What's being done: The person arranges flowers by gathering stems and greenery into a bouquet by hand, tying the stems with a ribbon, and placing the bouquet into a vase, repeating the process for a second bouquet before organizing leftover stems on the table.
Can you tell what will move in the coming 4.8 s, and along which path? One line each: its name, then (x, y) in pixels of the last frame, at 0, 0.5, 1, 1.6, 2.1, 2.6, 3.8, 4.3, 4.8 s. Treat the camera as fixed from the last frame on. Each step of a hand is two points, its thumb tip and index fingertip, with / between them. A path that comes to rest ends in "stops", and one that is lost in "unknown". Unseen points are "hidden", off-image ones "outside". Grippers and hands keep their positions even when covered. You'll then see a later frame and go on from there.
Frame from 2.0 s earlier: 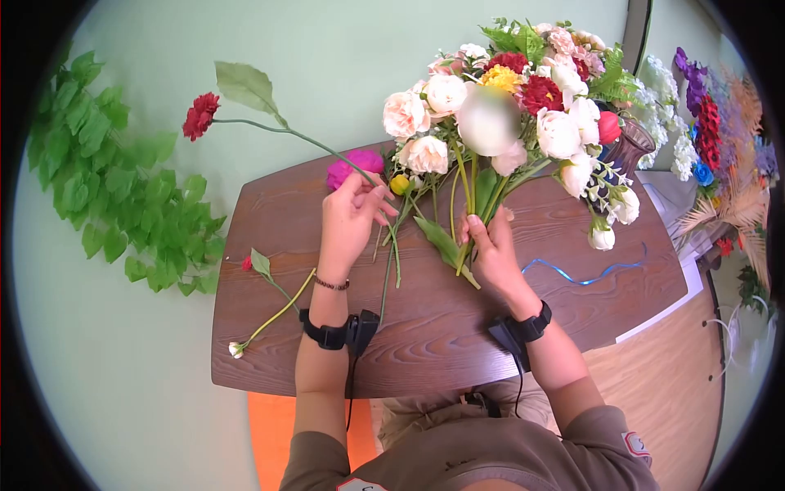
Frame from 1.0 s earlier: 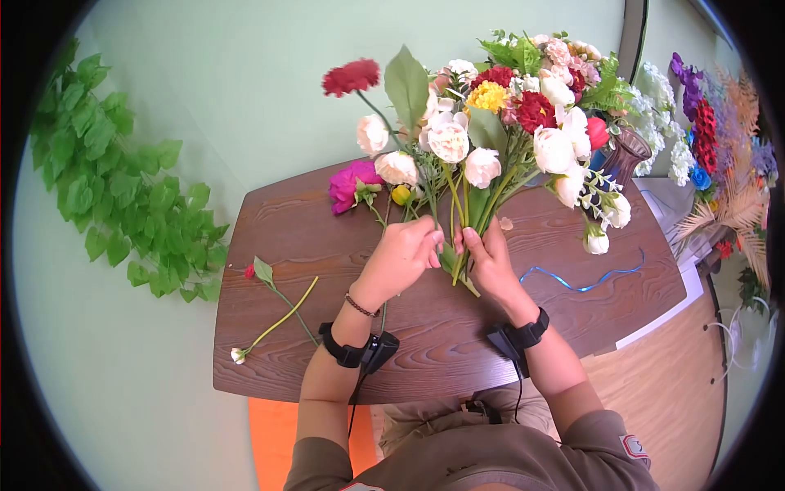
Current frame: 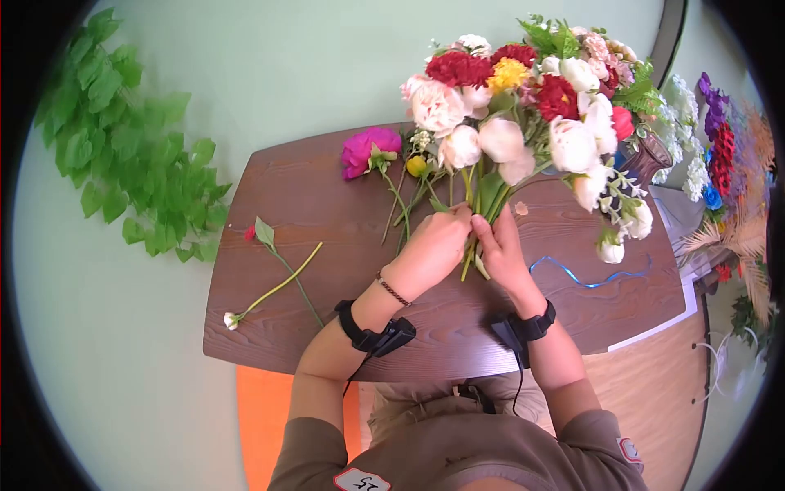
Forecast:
mixed flower bouquet: (518, 129) (522, 133) (512, 134) (529, 124) (535, 124) (479, 158) (503, 157) (577, 143) (569, 142)
dark red flower with leaf: (459, 69) (476, 84) (440, 103) (463, 77) (445, 67) (378, 122) (419, 107) (544, 37) (524, 31)
large magenta peony: (370, 151) (370, 151) (370, 151) (235, 65) (448, 157) (419, 210) (460, 196) (576, 143) (562, 134)
left hand: (463, 227)/(465, 219) (456, 225)/(461, 216) (400, 196)/(396, 193) (383, 168)/(389, 156) (464, 232)/(471, 208) (446, 260)/(449, 221) (470, 242)/(469, 198) (434, 205)/(424, 193) (398, 207)/(387, 201)
right hand: (477, 215)/(475, 200) (490, 210)/(489, 199) (481, 215)/(478, 205) (488, 206)/(489, 194) (494, 207)/(501, 179) (473, 241)/(469, 228) (462, 254)/(470, 220) (503, 200)/(500, 211) (505, 205)/(501, 220)

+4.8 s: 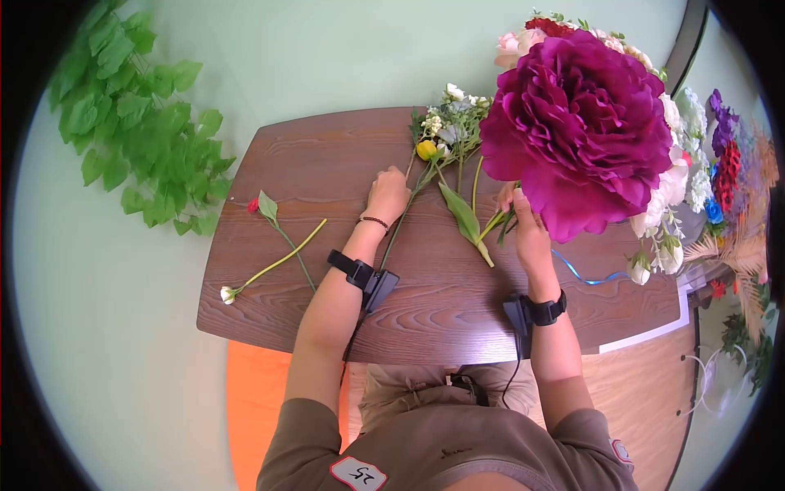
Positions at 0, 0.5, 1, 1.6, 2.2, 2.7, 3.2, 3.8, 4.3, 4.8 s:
mixed flower bouquet: (583, 137) (581, 142) (568, 149) (598, 133) (542, 156) (526, 161) (516, 166) (543, 151) (621, 134) (621, 142)
dark red flower with leaf: (548, 27) (549, 50) (538, 93) (589, 61) (516, 109) (499, 134) (481, 135) (503, 70) hidden hidden
large magenta peony: (577, 129) (573, 148) (571, 202) (608, 159) (534, 219) (499, 238) (483, 241) (492, 193) (587, 98) (590, 117)
cream berry sprig with dark leaves: (430, 125) (430, 125) (405, 124) (433, 15) (432, 135) (416, 143) (404, 144) (431, 72) (546, 14) (562, 29)
left hand: (406, 189)/(395, 182) (395, 180)/(386, 179) (378, 181)/(373, 190) (443, 157)/(439, 154) (488, 224)/(503, 192) (485, 234)/(501, 206) (474, 224)/(488, 201) (448, 216)/(458, 196) (444, 174)/(437, 173) (472, 176)/(463, 181)
right hand: (516, 192)/(511, 207) (513, 197)/(504, 209) (508, 202)/(506, 198) (520, 193)/(512, 183) (514, 208)/(514, 195) (517, 214)/(520, 198) (524, 223)/(528, 206) (531, 219)/(534, 202) (566, 176)/(568, 172) (566, 191)/(568, 183)

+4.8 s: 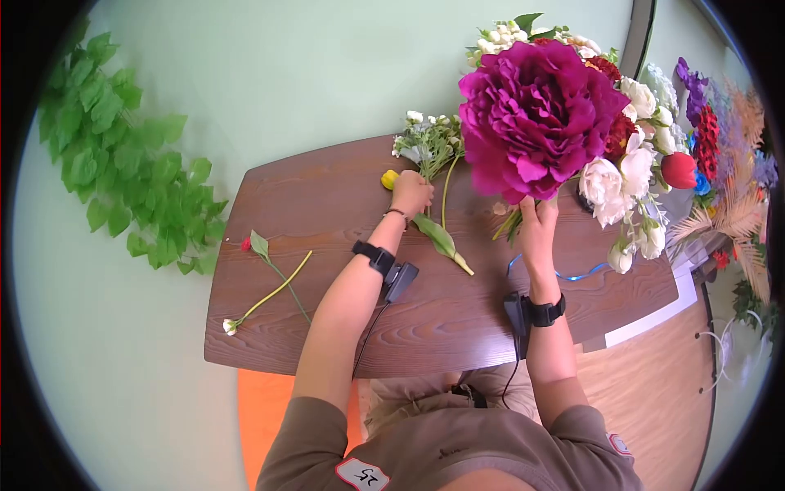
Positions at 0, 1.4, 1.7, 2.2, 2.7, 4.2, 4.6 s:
mixed flower bouquet: (570, 135) (560, 140) (543, 146) (490, 168) (485, 170) (491, 142) (512, 136)
large magenta peony: (540, 117) (512, 79) (510, 119) (463, 175) (472, 191) (516, 126) (551, 123)
cream berry sprig with dark leaves: (502, 37) hidden (472, 52) (411, 90) (404, 107) (424, 67) (465, 49)
white rosebud spray with greenery: (427, 139) (426, 136) (437, 119) (387, 183) (388, 198) (421, 127) (465, 103)
left hand: (439, 194)/(431, 200) (452, 214)/(458, 215) (467, 227)/(474, 229) (458, 240)/(467, 225) (452, 252)/(461, 223) (462, 230)/(453, 208) (462, 226)/(455, 198)
right hand: (522, 194)/(524, 186) (511, 197)/(519, 190) (491, 206)/(484, 219) (480, 235)/(476, 213) (473, 234)/(470, 211) (458, 224)/(451, 213) (470, 218)/(464, 222)

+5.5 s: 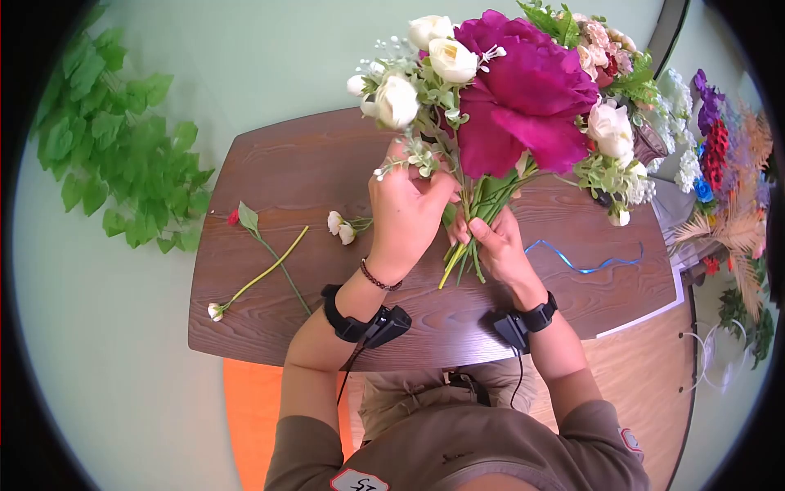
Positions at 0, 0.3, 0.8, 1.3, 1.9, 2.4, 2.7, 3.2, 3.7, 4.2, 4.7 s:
mixed flower bouquet: (509, 117) (501, 114) (526, 117) (497, 121) (523, 116) (500, 116) (523, 117) (500, 155) (588, 130) (598, 127) (580, 122)
dark red flower with leaf: hidden hidden hidden hidden hidden hidden hidden (513, 64) (543, 61) (574, 61) (606, 63)
large magenta peony: (521, 92) (499, 81) (533, 86) (471, 97) (496, 92) (464, 84) (505, 88) (448, 147) (567, 77) (562, 76) (537, 76)
white rosebud spray with greenery: (415, 74) (386, 79) (452, 52) (380, 79) (419, 57) (372, 80) (417, 55) (419, 59) hidden hidden hidden
left hand: (446, 173)/(438, 163) (441, 163)/(435, 159) (481, 183)/(488, 164) (455, 171)/(431, 113) (431, 170)/(434, 162) (416, 168)/(425, 105) (431, 176)/(441, 166) (481, 241)/(492, 225) (463, 185)/(452, 163) (442, 169)/(430, 163) (436, 146)/(428, 146)
right hand: (474, 217)/(462, 213) (484, 215)/(477, 205) (477, 211)/(473, 187) (459, 229)/(457, 212) (476, 212)/(478, 197) (461, 223)/(458, 199) (478, 210)/(478, 191) (478, 240)/(474, 228) (535, 183)/(526, 189) (536, 182)/(529, 192) (527, 185)/(522, 199)

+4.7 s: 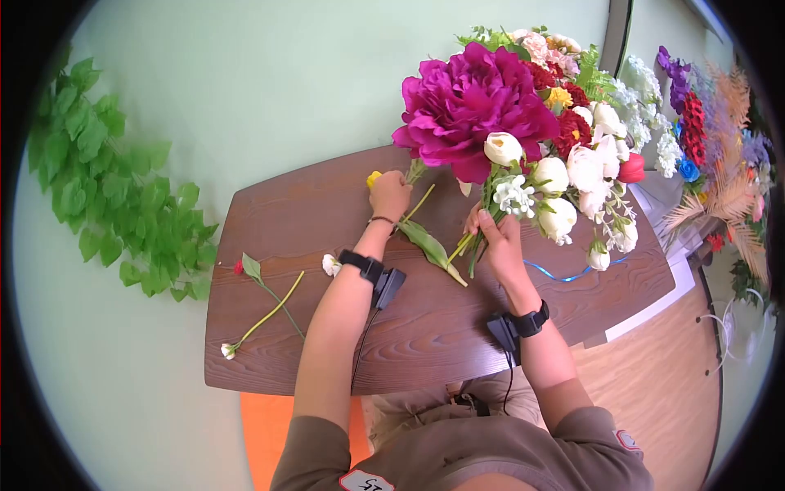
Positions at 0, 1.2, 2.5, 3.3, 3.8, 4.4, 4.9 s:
mixed flower bouquet: (521, 141) (482, 185) (487, 220) (457, 218) (471, 226) (455, 203) (469, 153)
dark red flower with leaf: (536, 76) (505, 104) (494, 144) (447, 137) (518, 163) (481, 107) hidden
large magenta peony: (473, 108) (463, 152) (441, 211) (382, 198) (445, 203) (420, 149) (414, 83)
cream berry sprig with dark leaves: hidden (449, 72) (435, 90) (447, 85) (493, 94) hidden hidden
white rosebud spray with greenery: hidden (407, 90) (388, 122) (382, 100) (433, 95) hidden hidden
white rose spray with greenery: (418, 167) (393, 224) (380, 282) (321, 272) (357, 268) (343, 231) (346, 150)
left hand: (407, 186)/(399, 187) (432, 265)/(430, 254) (411, 304)/(415, 291) (416, 295)/(422, 281) (399, 304)/(405, 288) (418, 248)/(426, 230) (432, 233)/(426, 211)

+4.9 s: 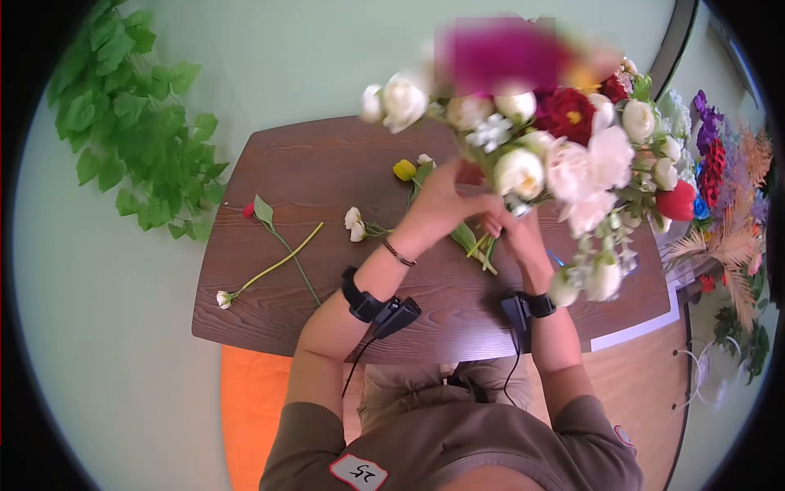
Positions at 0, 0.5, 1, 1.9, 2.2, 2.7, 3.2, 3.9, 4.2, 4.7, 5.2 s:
mixed flower bouquet: (540, 135) (598, 144) (568, 182) (544, 219) (551, 210) (507, 214) (505, 203) (454, 173) (443, 174) (357, 129) (368, 128)
dark red flower with leaf: hidden hidden hidden hidden (619, 183) (529, 161) (489, 140) (467, 162) (461, 178) (350, 102) (319, 82)
large magenta peony: (503, 55) (600, 72) (594, 152) (567, 237) (568, 231) (457, 211) (452, 221) (468, 236) (454, 243) (398, 155) (327, 151)
cream berry sprig with dark leaves: hidden hidden (576, 57) (555, 91) (554, 85) (519, 89) (437, 101) (359, 129) (349, 139) (266, 161) (265, 89)
white rosebud spray with greenery: hidden hidden hidden (529, 126) (529, 117) (460, 98) (411, 133) (382, 197) (382, 210) (322, 178) (259, 129)
white rose spray with greenery: (417, 101) (512, 81) (473, 178) (465, 217) (472, 217) (372, 224) (385, 266) (405, 263) (389, 261) (374, 217) (341, 228)
left hand: (491, 202)/(485, 181) (425, 197)/(419, 187) (438, 193)/(432, 167) (483, 203)/(482, 188) (488, 219)/(488, 171) (478, 242)/(473, 211) (475, 269)/(476, 240) (464, 241)/(465, 215) (449, 223)/(451, 199) (428, 180)/(433, 161) (408, 199)/(418, 181)
right hand: (489, 203)/(488, 202) (516, 193)/(512, 197) (526, 259)/(522, 256) (526, 285)/(524, 275) (524, 279)/(524, 268) (526, 274)/(527, 261) (513, 226)/(515, 212) (480, 208)/(481, 190) (481, 221)/(482, 200) (466, 226)/(464, 198) (467, 226)/(466, 201)

